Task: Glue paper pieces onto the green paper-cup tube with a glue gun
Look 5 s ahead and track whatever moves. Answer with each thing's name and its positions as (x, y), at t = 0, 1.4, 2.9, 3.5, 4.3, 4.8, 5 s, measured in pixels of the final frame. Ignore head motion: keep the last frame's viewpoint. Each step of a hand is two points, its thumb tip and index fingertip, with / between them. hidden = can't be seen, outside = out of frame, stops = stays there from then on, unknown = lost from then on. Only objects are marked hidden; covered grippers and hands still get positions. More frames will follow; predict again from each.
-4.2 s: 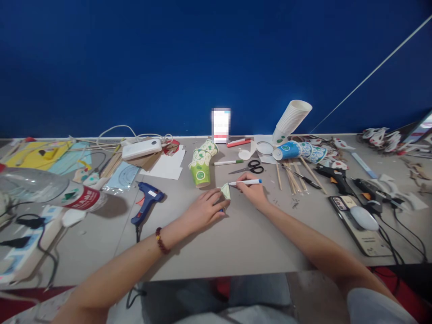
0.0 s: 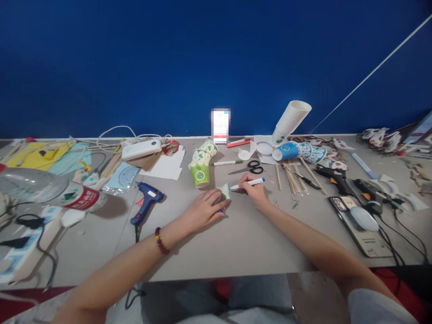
white marker with blue end: (248, 183) (246, 189) (250, 205) (254, 163) (237, 172) (242, 166) (243, 165)
blue marker cap: (222, 211) (211, 203) hidden hidden hidden hidden hidden
green paper-cup tube: (203, 165) (203, 165) (203, 165) (207, 160) (198, 178) (186, 183) (198, 180)
left hand: (224, 213)/(229, 202) (219, 205)/(208, 207) (226, 216)/(218, 219) (211, 159)/(198, 141) (199, 185)/(206, 157) (221, 179)/(222, 162) (228, 196)/(227, 192)
right hand: (240, 185)/(242, 186) (234, 192)/(236, 191) (234, 211)/(234, 211) (256, 168)/(251, 161) (245, 172)/(239, 172) (251, 169)/(245, 168) (254, 169)/(247, 167)

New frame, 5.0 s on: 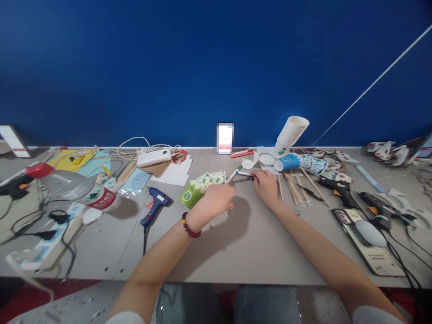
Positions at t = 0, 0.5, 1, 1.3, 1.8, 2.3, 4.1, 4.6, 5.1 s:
small triangular paper piece: (228, 200) (229, 202) (228, 202) (228, 202) (236, 204) (244, 207) (238, 207) (240, 200) (236, 204)
blue glue gun: (157, 202) (157, 202) (157, 202) (157, 202) (157, 202) (157, 202) (175, 178) (307, 184) (286, 190)
left hand: (231, 202)/(230, 199) (222, 198)/(233, 194) (221, 197)/(227, 195) (221, 199)/(223, 200) (238, 195)/(238, 199) (237, 204)/(237, 206) (241, 209)/(239, 209) (239, 206)/(240, 196) (234, 200)/(237, 201)
right hand: (256, 178)/(250, 176) (256, 179)/(251, 176) (255, 179)/(251, 177) (255, 179)/(251, 177) (259, 175)/(254, 172) (171, 223)/(174, 222) (139, 208)/(148, 203) (289, 196)/(283, 196) (272, 198)/(270, 193)

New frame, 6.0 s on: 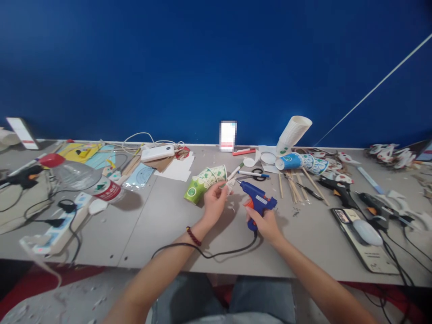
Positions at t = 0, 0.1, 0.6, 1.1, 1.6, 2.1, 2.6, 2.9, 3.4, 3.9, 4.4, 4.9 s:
right hand: (246, 207)/(246, 206) (246, 207)/(245, 207) (252, 200)/(246, 199) (247, 211)/(246, 195) (250, 214)/(251, 203) (251, 210)/(249, 199) (251, 209)/(251, 207) (250, 207)/(248, 206) (247, 210)/(248, 209) (248, 209)/(250, 212) stops

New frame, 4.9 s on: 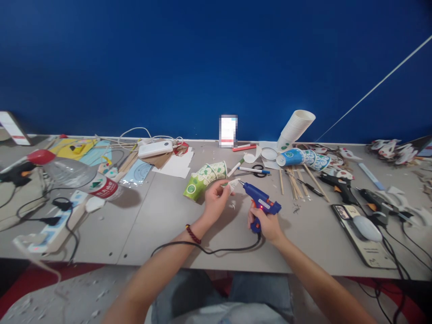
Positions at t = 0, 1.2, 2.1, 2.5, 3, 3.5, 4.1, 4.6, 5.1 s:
right hand: (249, 207)/(252, 212) (251, 207)/(254, 218) (252, 208)/(255, 218) (253, 207)/(256, 221) (253, 208)/(256, 221) (253, 208)/(256, 219) (253, 207)/(252, 210) (250, 208)/(249, 208) (250, 207)/(248, 206)

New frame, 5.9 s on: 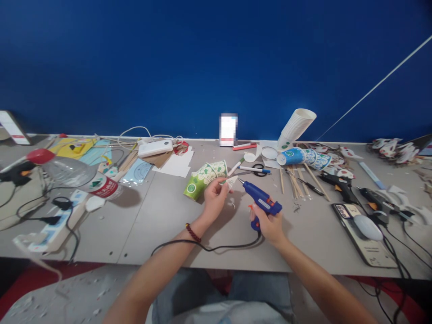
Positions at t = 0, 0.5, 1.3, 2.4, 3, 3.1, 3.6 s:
right hand: (253, 203)/(255, 209) (252, 204)/(255, 215) (254, 200)/(254, 214) (246, 201)/(244, 202) (250, 202)/(250, 205) stops

